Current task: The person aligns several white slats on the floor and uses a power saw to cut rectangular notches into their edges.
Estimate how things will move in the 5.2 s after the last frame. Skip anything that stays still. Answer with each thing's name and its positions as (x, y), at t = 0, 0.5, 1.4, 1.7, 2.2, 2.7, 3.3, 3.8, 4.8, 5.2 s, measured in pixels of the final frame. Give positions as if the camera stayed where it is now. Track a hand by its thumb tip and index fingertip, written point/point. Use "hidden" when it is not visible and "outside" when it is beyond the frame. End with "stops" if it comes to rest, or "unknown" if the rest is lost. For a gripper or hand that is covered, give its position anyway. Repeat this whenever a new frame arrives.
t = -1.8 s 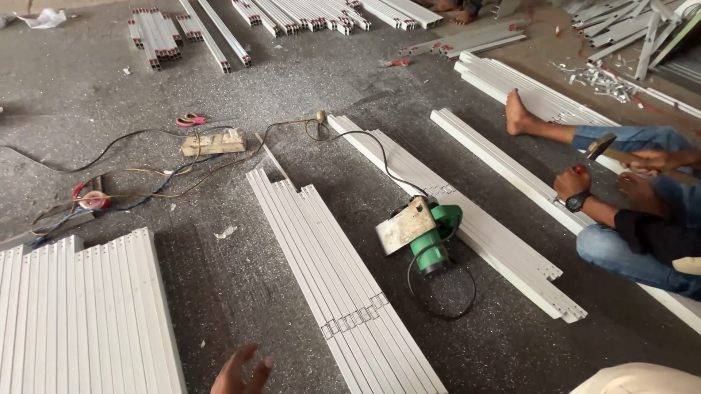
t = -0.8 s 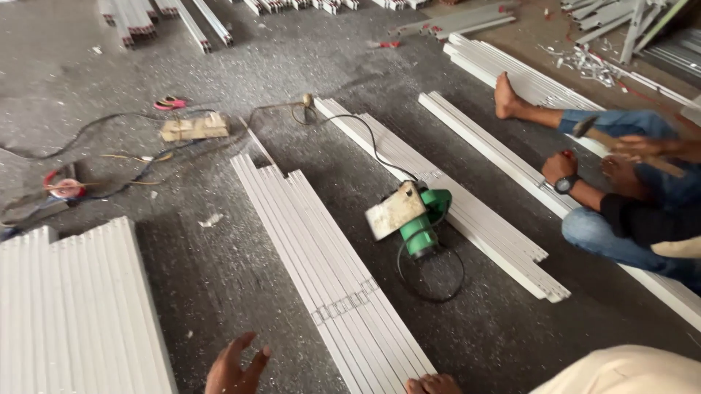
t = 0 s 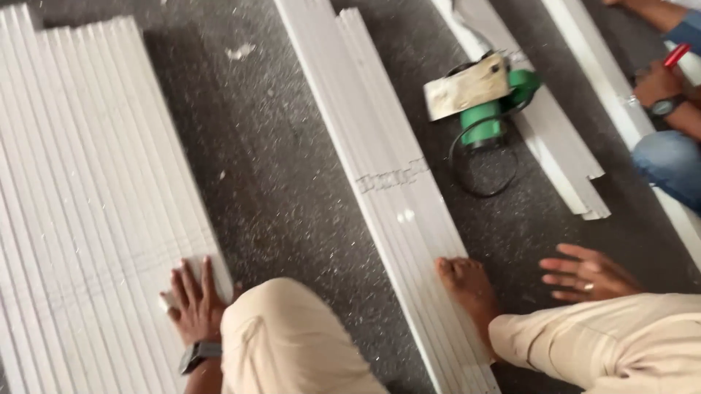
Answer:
long white slat: (363, 184) (363, 184) (363, 184) (354, 181) (348, 188) (341, 194) (350, 190) (320, 193) (316, 195) (326, 189)
long white slat: (370, 181) (370, 181) (370, 181) (366, 174) (368, 179) (357, 190) (371, 182) (334, 187) (329, 189) (339, 186)
long white slat: (378, 182) (378, 182) (378, 182) (378, 182) (378, 182) (378, 182) (378, 182) (378, 182) (346, 195) (352, 189)
left hand: (243, 284)/(203, 256) (240, 286)/(206, 258) (242, 320)/(221, 300) (241, 304)/(213, 277) (267, 259)/(260, 235) (370, 285)/(380, 254) (366, 286)/(396, 230) (345, 292)/(373, 239) (337, 293)/(354, 238) (331, 282)/(348, 235)
right hand: (443, 267)/(449, 281) (318, 307)/(315, 300) (396, 271)/(397, 243) (373, 280)/(375, 250) (378, 276)/(387, 248) (386, 271)/(391, 248) (374, 287)/(384, 257) (360, 302)/(378, 266) (379, 269)/(377, 255) (374, 276)/(372, 264)

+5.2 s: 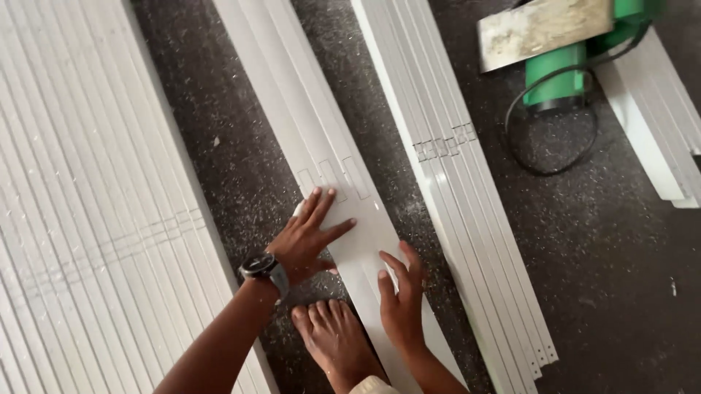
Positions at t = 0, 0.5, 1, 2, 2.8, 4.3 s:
medium white slat: (421, 152) (391, 164) (364, 159) stops
medium white slat: (430, 149) (430, 149) (430, 149) (387, 150) stops
medium white slat: (441, 148) (441, 148) (441, 148) (441, 148) (417, 140) (410, 145)
short white slat: (452, 147) (452, 147) (452, 147) (452, 147) (452, 147) (435, 131)
right hand: (383, 269)/(382, 251) (393, 257)/(413, 230) (381, 237)/(394, 211) (406, 223)/(422, 199) (430, 212)/(447, 190) (456, 217)/(471, 194)

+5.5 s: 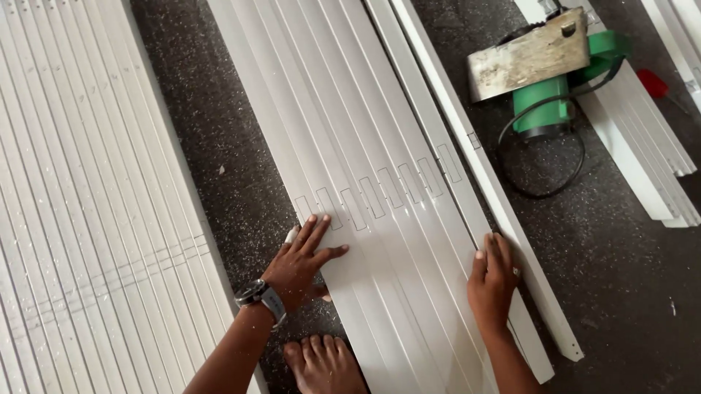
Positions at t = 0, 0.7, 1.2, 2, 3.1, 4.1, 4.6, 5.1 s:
green power saw: (540, 70) (540, 70) (540, 70) (540, 70) (518, 65) (528, 58) (545, 98) (387, 219)
short white slat: (472, 141) (473, 152) (467, 169) (466, 146) (466, 146) (466, 146) (466, 146) hidden
right hand: (480, 251)/(487, 234) (515, 251)/(526, 235) (481, 285)/(507, 245) (478, 287)/(510, 239) (603, 28)/(574, 44) (595, 30)/(579, 39) (589, 54)/(589, 52) (410, 207)/(425, 147)

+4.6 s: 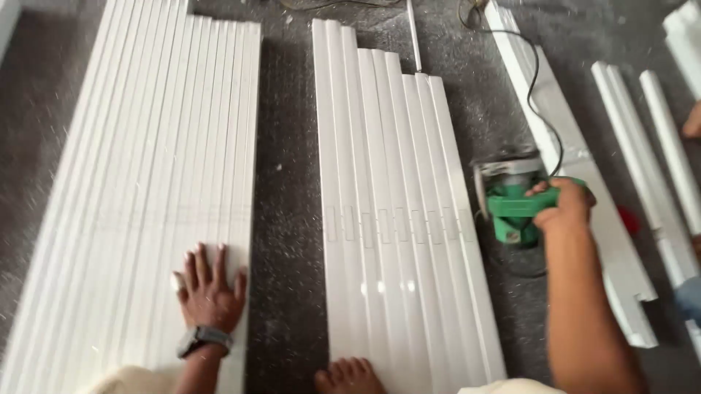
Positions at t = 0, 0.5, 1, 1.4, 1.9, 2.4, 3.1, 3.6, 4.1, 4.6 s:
green power saw: (519, 199) (376, 238) (355, 249) (354, 242) (350, 236) (349, 236) (346, 233) (343, 226) (343, 225) (352, 229)
left hand: (243, 266)/(222, 243) (377, 318)/(391, 321) (385, 272)/(403, 279) (377, 272)/(393, 282) (373, 268)/(390, 278) (370, 268)/(388, 278) (370, 266)/(387, 276) (365, 257)/(384, 267) (366, 256)/(384, 265) (377, 261)/(396, 271)
right hand: (556, 178)/(556, 177) (404, 229)/(430, 184) (374, 224)/(388, 198) (373, 222)/(382, 204) (371, 223)/(379, 203) (371, 224)/(379, 204) (369, 222)/(375, 203) (366, 214)/(373, 195) (365, 213)/(370, 195) (378, 213)/(384, 196)

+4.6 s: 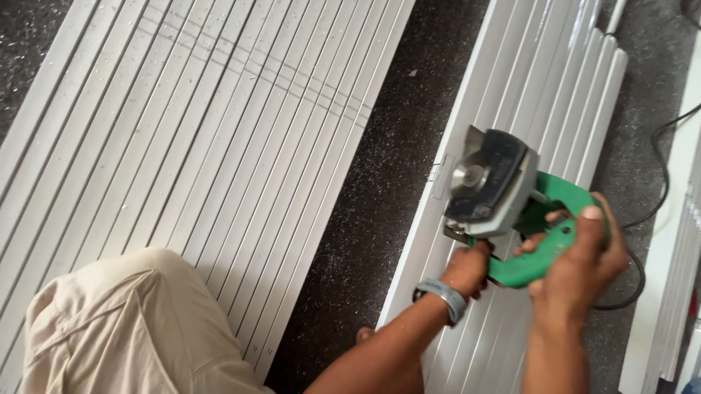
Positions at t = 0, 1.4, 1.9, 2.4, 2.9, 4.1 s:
green power saw: (517, 202) (513, 206) (516, 196) (512, 194) (528, 223) (526, 219)
left hand: (485, 240)/(494, 261) (487, 243)/(493, 263) (490, 235)/(496, 255) (486, 231)/(494, 252) (506, 261)/(509, 283) (499, 254)/(505, 274)
right hand: (587, 210)/(587, 189) (577, 217)/(571, 201) (580, 205)/(573, 190) (576, 201)/(568, 187) (608, 229)/(610, 206) (595, 233)/(596, 210)

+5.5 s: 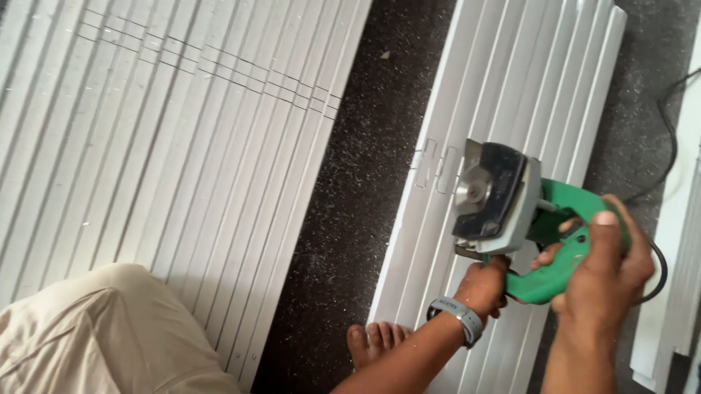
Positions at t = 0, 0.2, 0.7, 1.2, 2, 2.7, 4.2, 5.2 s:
green power saw: (526, 214) (522, 216) (524, 216) (522, 212) (526, 199) (530, 233) (528, 219) (521, 235)
left hand: (505, 258)/(510, 277) (499, 257)/(506, 276) (499, 253)/(503, 272) (495, 252)/(503, 273) (501, 237)/(507, 257) (503, 272)/(509, 291) (501, 256)/(502, 272) (501, 275)/(505, 295)
right hand: (605, 218)/(606, 197) (594, 222)/(599, 200) (590, 224)/(596, 205) (587, 227)/(593, 203) (592, 209)/(601, 188) (597, 247)/(599, 223) (595, 235)/(602, 213) (588, 251)/(591, 228)

